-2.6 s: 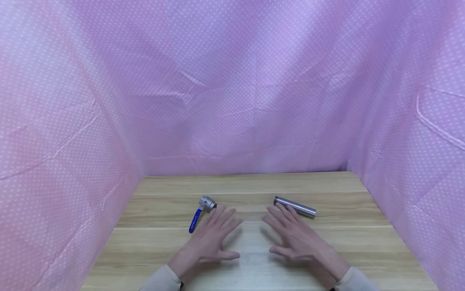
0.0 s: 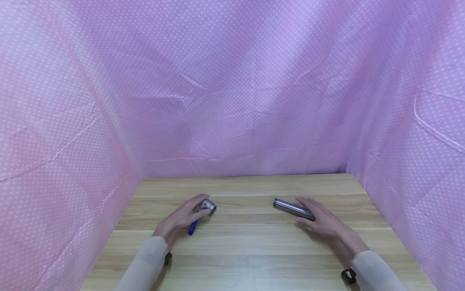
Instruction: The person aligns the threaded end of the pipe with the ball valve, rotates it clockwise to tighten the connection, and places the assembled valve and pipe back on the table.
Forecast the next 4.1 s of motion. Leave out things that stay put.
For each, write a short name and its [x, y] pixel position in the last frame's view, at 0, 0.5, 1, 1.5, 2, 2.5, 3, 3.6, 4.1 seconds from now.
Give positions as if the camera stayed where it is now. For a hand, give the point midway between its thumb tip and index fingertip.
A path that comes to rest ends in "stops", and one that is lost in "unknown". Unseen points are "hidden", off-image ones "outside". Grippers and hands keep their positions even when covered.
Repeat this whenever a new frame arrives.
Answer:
steel ball valve with blue handle: [208, 206] [208, 206] [206, 209] [205, 211] [207, 211] [213, 206] [221, 198] [225, 200] [229, 201]
threaded steel pipe: [294, 209] [293, 209] [294, 209] [293, 209] [292, 207] [287, 203] [278, 199] [277, 202] [275, 203]
left hand: [206, 204] [207, 205] [204, 209] [204, 212] [205, 212] [213, 207] [219, 200] [223, 201] [227, 202]
right hand: [297, 210] [297, 214] [299, 215] [300, 215] [301, 210] [296, 207] [289, 203] [287, 204] [285, 205]

